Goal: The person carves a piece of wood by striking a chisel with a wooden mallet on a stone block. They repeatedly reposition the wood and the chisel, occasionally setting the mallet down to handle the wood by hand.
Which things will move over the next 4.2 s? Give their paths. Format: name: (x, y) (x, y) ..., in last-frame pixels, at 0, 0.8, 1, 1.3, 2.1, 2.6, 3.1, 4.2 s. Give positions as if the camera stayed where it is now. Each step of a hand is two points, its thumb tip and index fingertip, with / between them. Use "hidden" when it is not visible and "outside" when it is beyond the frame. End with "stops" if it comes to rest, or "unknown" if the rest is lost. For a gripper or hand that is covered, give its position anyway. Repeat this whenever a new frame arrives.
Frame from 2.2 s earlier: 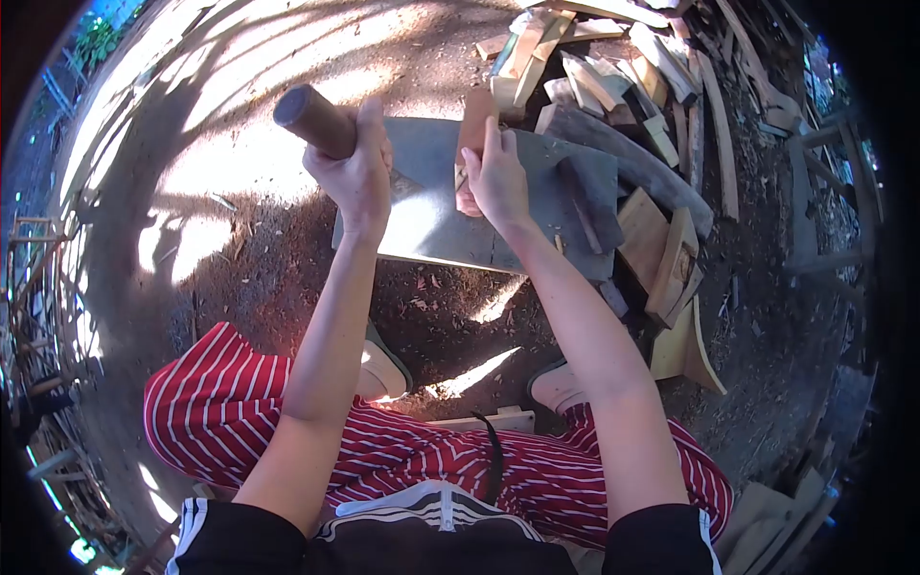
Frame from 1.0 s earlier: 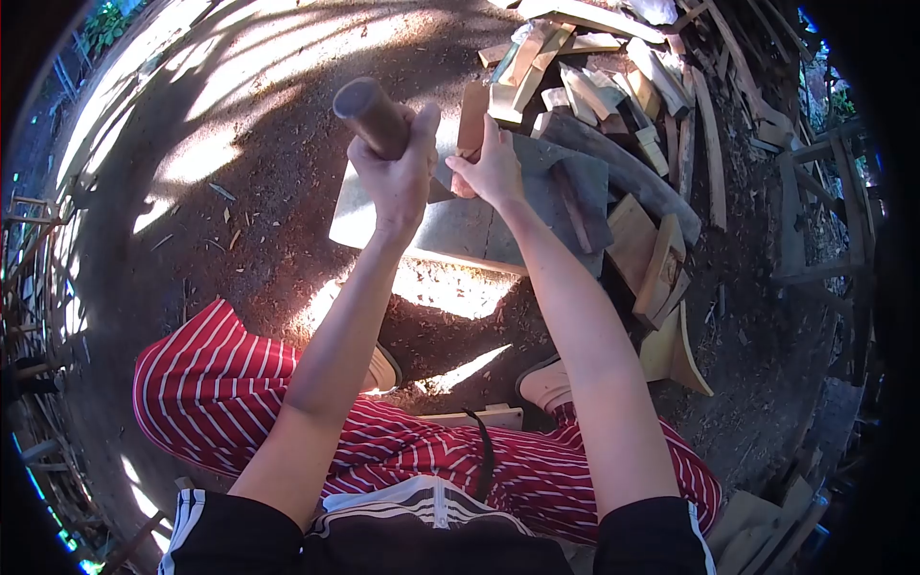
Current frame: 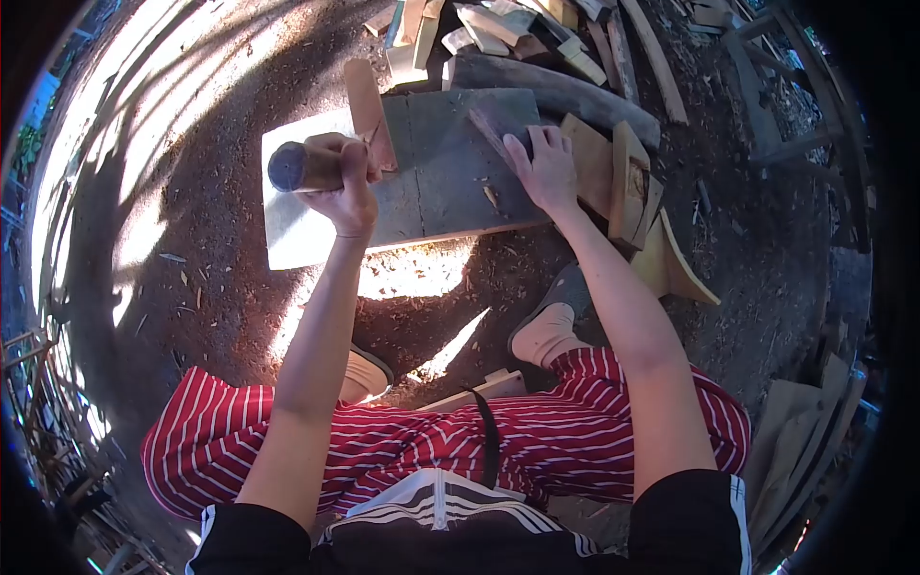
chisel with round wooden handle: (328, 165) (330, 158) (354, 167) (379, 178) (346, 191) (347, 174) (348, 145) (349, 168)
dark wooden block mallet: (512, 149) (508, 142) (508, 135) (508, 131) (466, 144) (417, 61) (428, 85) (483, 154)
left hand: (360, 141)/(346, 146) (357, 124)/(352, 140) (381, 133)/(367, 141) (422, 150)/(398, 161) (366, 156)/(349, 157) (380, 149)/(354, 147) (389, 128)/(367, 127) (380, 141)/(372, 147)
right hand: (507, 142)/(529, 131) (503, 159)/(531, 138) (503, 158)/(534, 138) (504, 158)/(534, 139) (431, 194)/(468, 102) (407, 150)/(442, 74) (417, 157)/(456, 109) (479, 182)/(503, 147)

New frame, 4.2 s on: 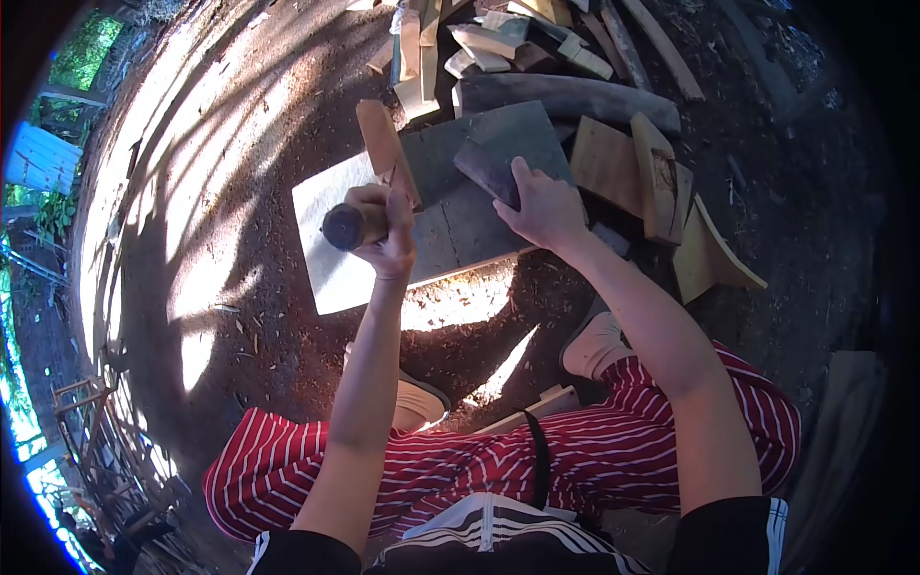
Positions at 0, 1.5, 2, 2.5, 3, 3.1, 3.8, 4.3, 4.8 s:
chisel with round wooden handle: (367, 220) (371, 186) (412, 196) (387, 216) (273, 241) (270, 238) (221, 270) (230, 273) (224, 278)
reddish-brown wood workpiece: (388, 154) (388, 154) (388, 154) (388, 154) (388, 154) (388, 154) (354, 246) (363, 276) (326, 305)
dark wooden block mallet: (500, 178) (513, 167) (513, 171) (405, 173) (524, 169) (539, 203) stops
left hand: (390, 190)/(384, 196) (380, 140)/(386, 159) (438, 154)/(417, 170) (399, 179)/(387, 191) (262, 197)/(275, 217) (259, 199)/(271, 217) (205, 231)/(223, 255) (211, 226)/(229, 256) (205, 233)/(222, 257)
right hand: (502, 206)/(520, 166) (510, 195)/(535, 164) (510, 197)/(534, 162) (430, 213)/(454, 134) (499, 172)/(502, 124) (457, 152)/(451, 104) (418, 240)/(423, 198) (409, 306)/(437, 250) (397, 277)/(372, 240)

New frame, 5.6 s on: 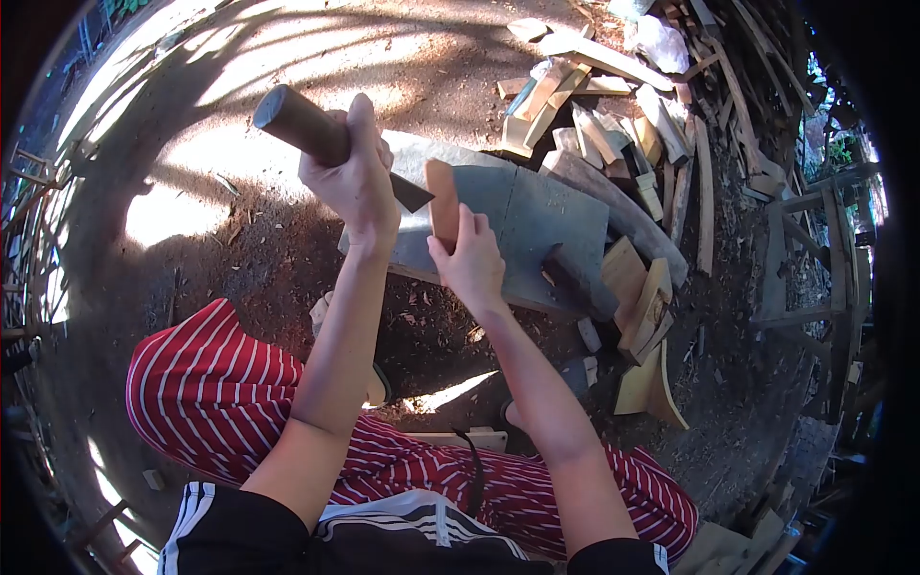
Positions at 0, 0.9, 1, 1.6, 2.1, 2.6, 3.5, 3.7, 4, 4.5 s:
chisel with round wooden handle: (345, 152) (306, 155) (308, 154) (300, 151) (319, 147) (360, 152) (483, 190) (505, 186) (529, 186) (537, 178)
reddish-brown wood workpiece: (444, 213) (466, 226) (466, 228) (452, 225) (464, 231) (493, 209) stops
left hand: (361, 99)/(360, 133) (314, 108)/(321, 133) (321, 105)/(325, 129) (318, 97)/(320, 126) (342, 97)/(342, 130) (384, 109)/(378, 130) (519, 165)/(505, 177) (541, 158)/(525, 173) (563, 158)/(545, 172) (577, 152)/(556, 161)
right hand: (438, 244)/(468, 208) (498, 238)/(477, 209) (499, 233)/(474, 209) (475, 237)/(481, 215) (469, 218)/(450, 212) (468, 231)/(509, 197) (571, 278)/(591, 259) (570, 280)/(593, 260) (565, 287)/(593, 262) (566, 289)/(592, 261)

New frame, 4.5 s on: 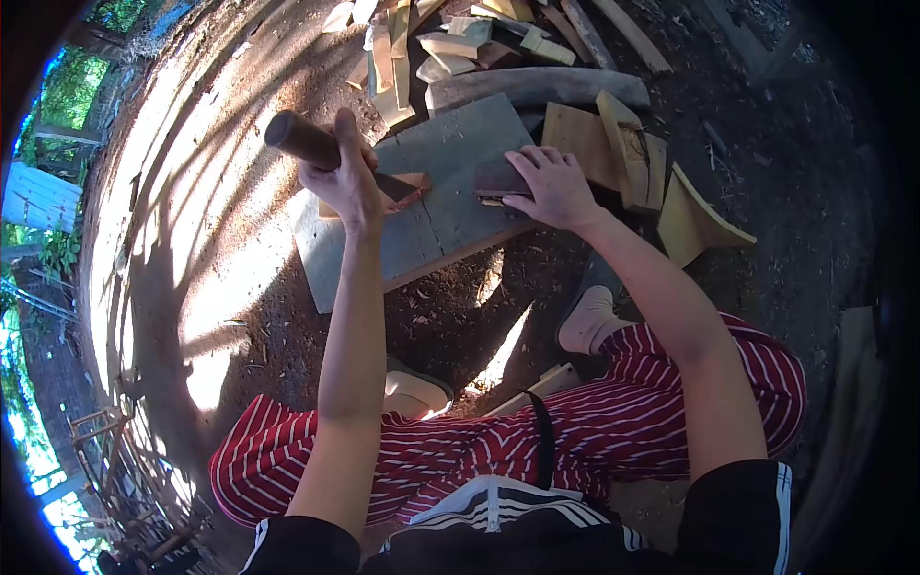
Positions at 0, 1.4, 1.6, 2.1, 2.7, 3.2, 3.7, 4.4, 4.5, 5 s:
chisel with round wooden handle: (342, 161) (360, 155) (348, 157) (357, 152) (358, 149) (375, 167) (279, 196) (176, 285) (160, 302) (172, 286)
reddish-brown wood workpiece: (374, 194) (374, 194) (374, 194) (374, 194) (374, 194) (374, 194) (374, 194) (361, 238) (350, 237) (406, 173)
dark wooden block mallet: (515, 177) (515, 177) (515, 177) (516, 178) (431, 9) (360, 123) (491, 148) (504, 155) stops
left hand: (347, 111)/(347, 132) (376, 108)/(375, 130) (358, 109)/(358, 130) (373, 108)/(372, 129) (382, 109)/(367, 121) (404, 137)/(384, 153) (276, 145)/(274, 167) (119, 279)/(143, 288) (109, 298)/(134, 302) (126, 269)/(142, 280)
right hand: (512, 199)/(514, 155) (530, 201)/(515, 158) (530, 202)/(523, 157) (530, 201)/(528, 160) (401, 76)/(437, 28) (348, 150)/(348, 68) (500, 171)/(506, 129) (358, 261)/(330, 249) (354, 248)/(329, 225) (458, 146)/(434, 116)

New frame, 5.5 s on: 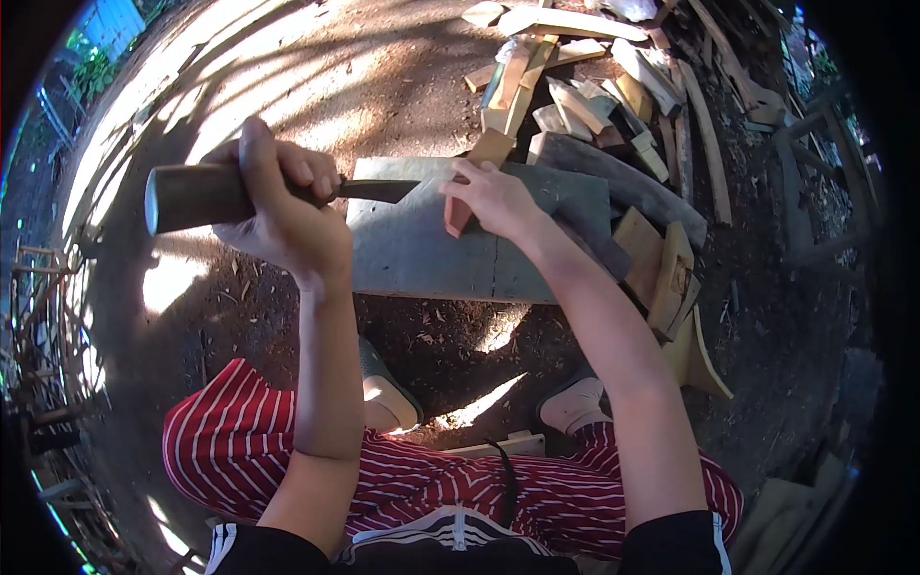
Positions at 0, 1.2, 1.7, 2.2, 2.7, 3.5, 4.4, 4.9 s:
chisel with round wooden handle: (282, 194) (468, 194) (520, 190) (514, 184) (516, 189) hidden (519, 201) (526, 210)
reddish-brown wood workpiece: (476, 180) (507, 205) stops
dark wooden block mallet: (592, 241) (592, 241) (588, 232) (589, 232) (590, 229) (658, 237) (628, 198) (619, 194)
left hand: (255, 123)/(264, 150) (504, 169)/(488, 177) (557, 174)/(543, 185) (545, 156)/(530, 168) (548, 163)/(534, 175) (539, 182)/(513, 167) (551, 174)/(536, 181) (562, 190)/(546, 195)
right hand: (480, 204)/(447, 189) (564, 215)/(577, 183) (579, 244)/(602, 220) (582, 244)/(604, 217) (582, 245)/(605, 218) (641, 233)/(644, 174) (615, 225)/(632, 175) (603, 226)/(619, 176)

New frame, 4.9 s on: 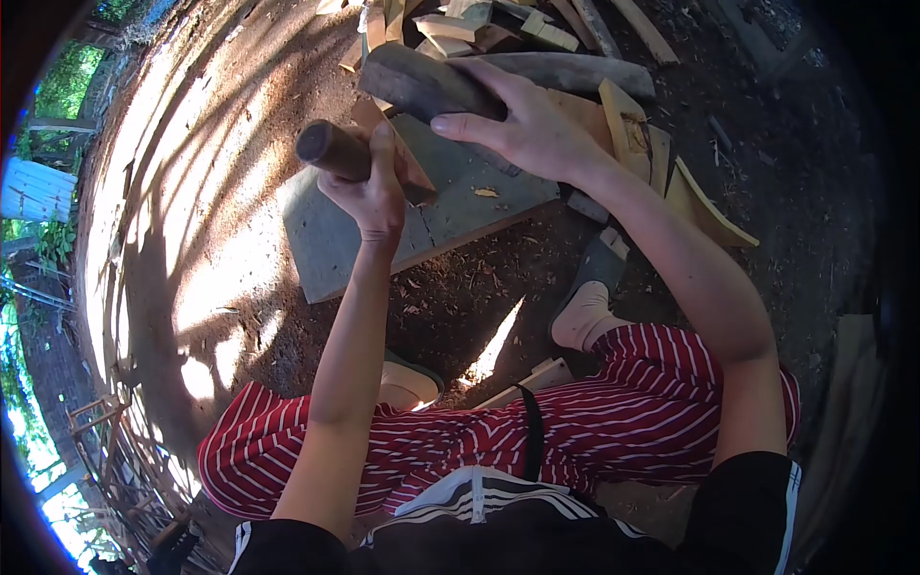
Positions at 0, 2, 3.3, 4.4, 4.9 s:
chisel with round wooden handle: (361, 164) (347, 176) (354, 177) stops
dark wooden block mallet: (438, 89) (329, 79) (406, 93) (393, 101) (387, 94)
left hand: (383, 125)/(375, 138) (350, 115)/(339, 137) (373, 142)/(364, 152) stops
right hand: (439, 131)/(451, 71) (359, 140)/(352, 33) (418, 135)/(429, 64) (410, 143)/(420, 70) (399, 130)/(406, 63)

